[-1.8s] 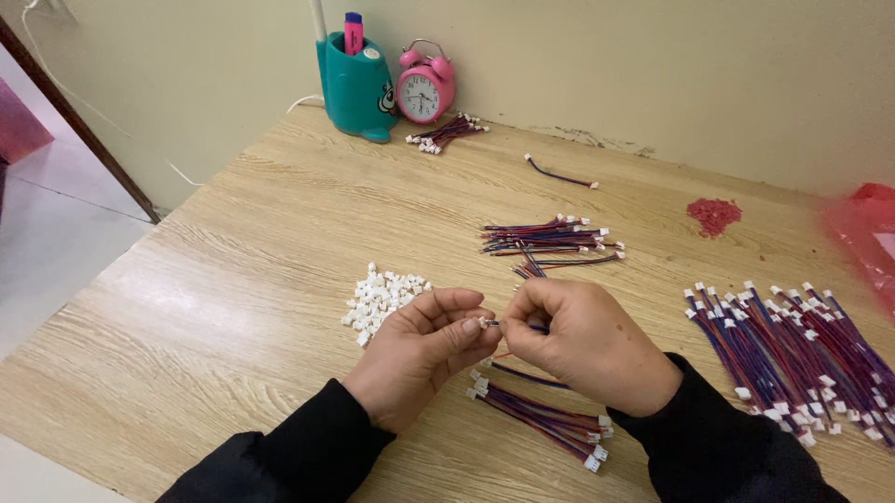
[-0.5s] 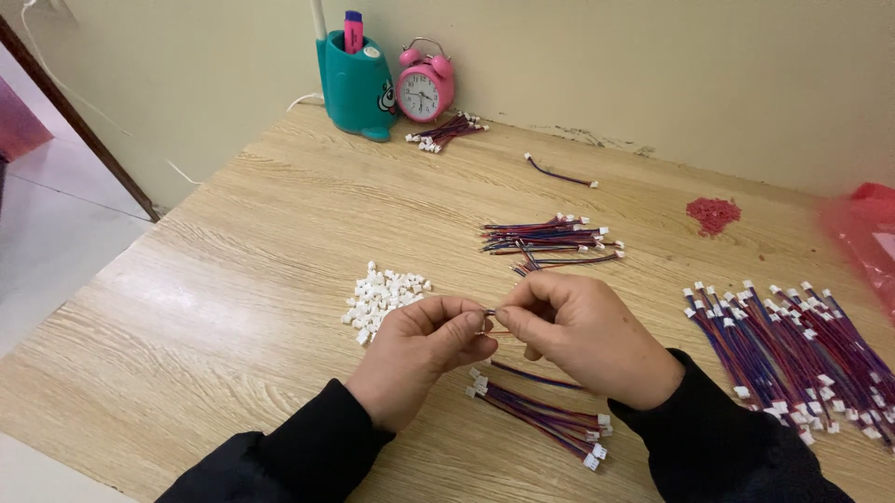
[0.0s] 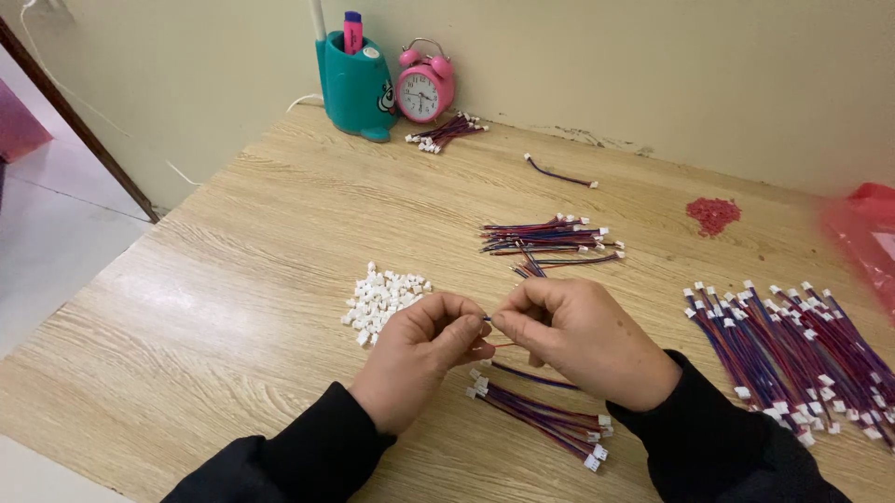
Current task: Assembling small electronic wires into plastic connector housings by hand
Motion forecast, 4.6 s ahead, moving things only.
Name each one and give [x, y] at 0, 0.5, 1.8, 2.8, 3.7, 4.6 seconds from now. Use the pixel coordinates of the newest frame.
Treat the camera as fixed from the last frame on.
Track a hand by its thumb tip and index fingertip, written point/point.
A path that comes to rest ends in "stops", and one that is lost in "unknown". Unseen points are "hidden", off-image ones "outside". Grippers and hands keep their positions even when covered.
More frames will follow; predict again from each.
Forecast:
red and blue wire set with white plug: [501, 331] [504, 324] [494, 323] [502, 326] [529, 324] [533, 325]
left hand: [477, 321]/[479, 323] [478, 318]/[481, 323] [474, 314]/[477, 319] [469, 319]/[468, 302] stops
right hand: [497, 320]/[504, 335] [507, 304]/[507, 318] [494, 315]/[496, 330] [499, 318]/[506, 333] [502, 322]/[510, 333] [505, 326]/[512, 334]

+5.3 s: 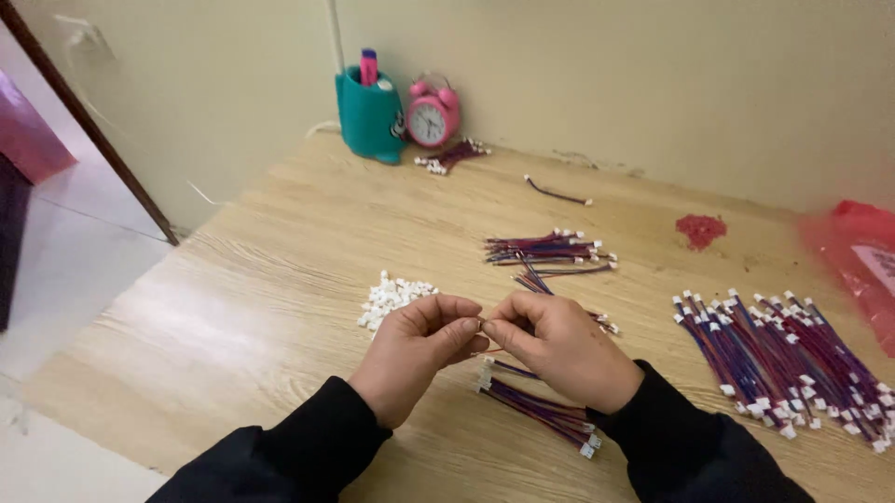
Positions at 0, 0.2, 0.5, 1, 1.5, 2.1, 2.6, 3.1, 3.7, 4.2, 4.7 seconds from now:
red and blue wire set with white plug: [495, 338] [492, 377] [500, 500] outside outside outside outside outside outside outside outside
small white connector housing: [481, 323] [482, 366] [485, 464] outside outside outside outside outside outside outside outside
left hand: [473, 324]/[473, 316] [478, 359]/[477, 359] [477, 458]/[482, 461] outside outside outside outside outside outside outside outside
right hand: [485, 326]/[489, 338] [491, 366]/[496, 382] [488, 481]/outside outside outside outside outside outside outside outside outside

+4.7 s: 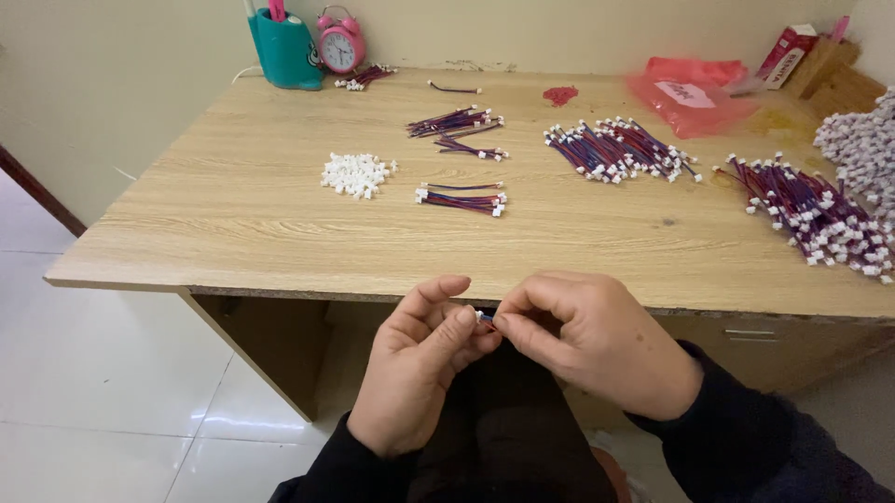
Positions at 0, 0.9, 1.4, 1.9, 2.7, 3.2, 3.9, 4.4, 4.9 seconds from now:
red and blue wire set with white plug: [494, 320] [547, 362] [498, 321] [499, 317] [494, 314] [467, 253] [475, 220] stops
small white connector housing: [480, 316] [481, 312] [483, 313] [488, 315] [483, 311] [458, 243] hidden hidden [427, 211]
left hand: [468, 316]/[466, 285] [471, 317]/[463, 286] [476, 318]/[462, 287] [485, 321]/[476, 297] [474, 317]/[463, 288] [453, 237]/[451, 227] [423, 185]/[426, 176] [436, 183]/[439, 162] [442, 187]/[448, 168]
right hand: [500, 322]/[508, 332] [500, 322]/[509, 344] [503, 325]/[517, 339] [500, 322]/[509, 340] [494, 318]/[498, 334] [465, 240]/[473, 255] [496, 143]/[499, 141] [482, 163]/[492, 158] [473, 156]/[481, 167]

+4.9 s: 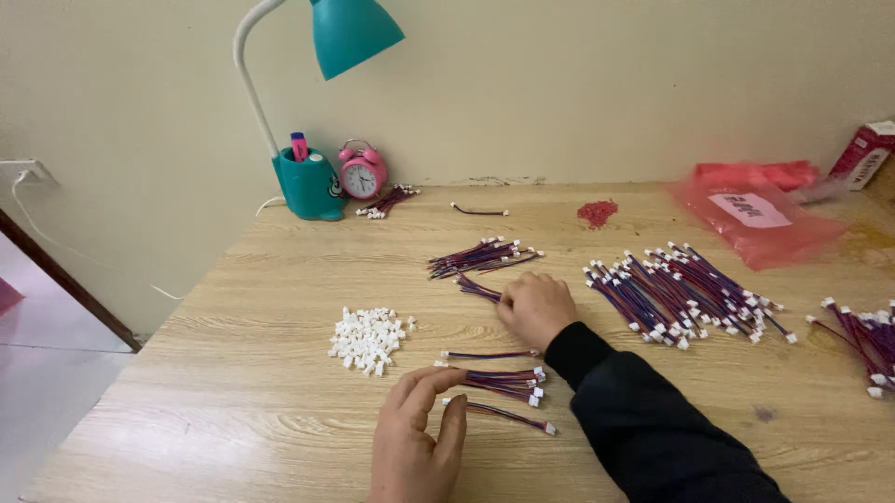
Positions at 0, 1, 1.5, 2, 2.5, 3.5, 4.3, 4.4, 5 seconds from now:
red and blue wire set with white plug: [489, 295] [505, 327] [465, 343] [454, 360] [454, 360] [465, 347] [452, 363] [452, 364] [451, 371]
left hand: [458, 398]/[465, 373] [461, 341]/[465, 359] [443, 348]/[451, 360] [444, 362]/[453, 370] [442, 365]/[444, 377] [431, 375]/[435, 375] [437, 373]/[442, 370] [435, 372]/[441, 372] [433, 374]/[443, 381]
right hand: [499, 303]/[509, 313] [547, 318]/[543, 326] [470, 339]/[465, 288] [455, 360]/[457, 374] [465, 360]/[471, 375] [466, 357]/[459, 350] [456, 363]/[462, 378] [455, 366]/[459, 381] [455, 370]/[464, 386]

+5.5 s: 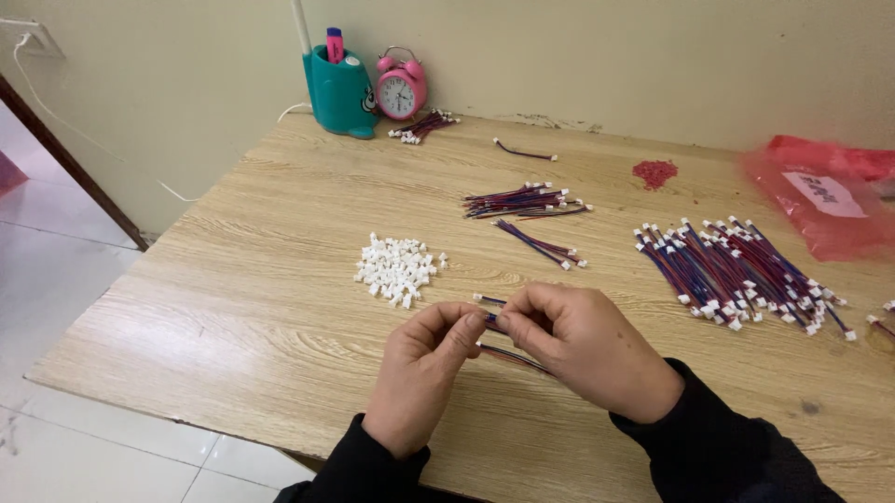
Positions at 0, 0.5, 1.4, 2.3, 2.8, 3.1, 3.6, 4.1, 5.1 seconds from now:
red and blue wire set with white plug: [494, 317] [485, 323] [529, 309] [527, 306] [521, 315] [515, 331] [501, 346] stops
left hand: [480, 318]/[489, 322] [469, 322]/[473, 331] [449, 253]/[439, 252] [438, 275]/[436, 280] [460, 312]/[466, 312] [471, 330]/[482, 323] [468, 344]/[474, 331] stops
right hand: [502, 320]/[510, 336] [490, 330]/[501, 347] [532, 311]/[536, 328] [530, 312]/[531, 326] [523, 315]/[526, 330] [520, 330]/[526, 349] [510, 346]/[514, 364] stops

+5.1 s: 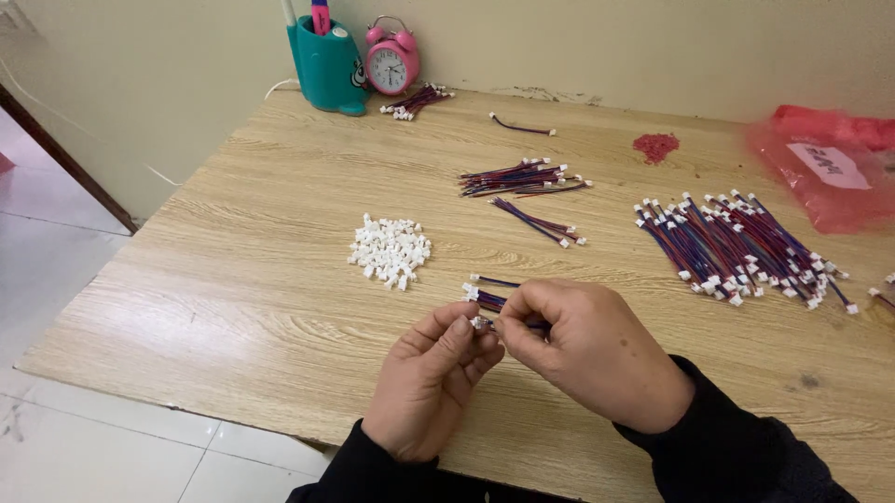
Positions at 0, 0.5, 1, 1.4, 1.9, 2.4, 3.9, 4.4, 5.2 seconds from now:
right hand: [502, 326]/[511, 338] [502, 326]/[514, 342] [489, 322]/[494, 335] [491, 336]/[486, 336] [503, 330]/[497, 326] [505, 325]/[504, 326] [510, 331]/[506, 327] [506, 318]/[515, 328] [497, 317]/[515, 330]

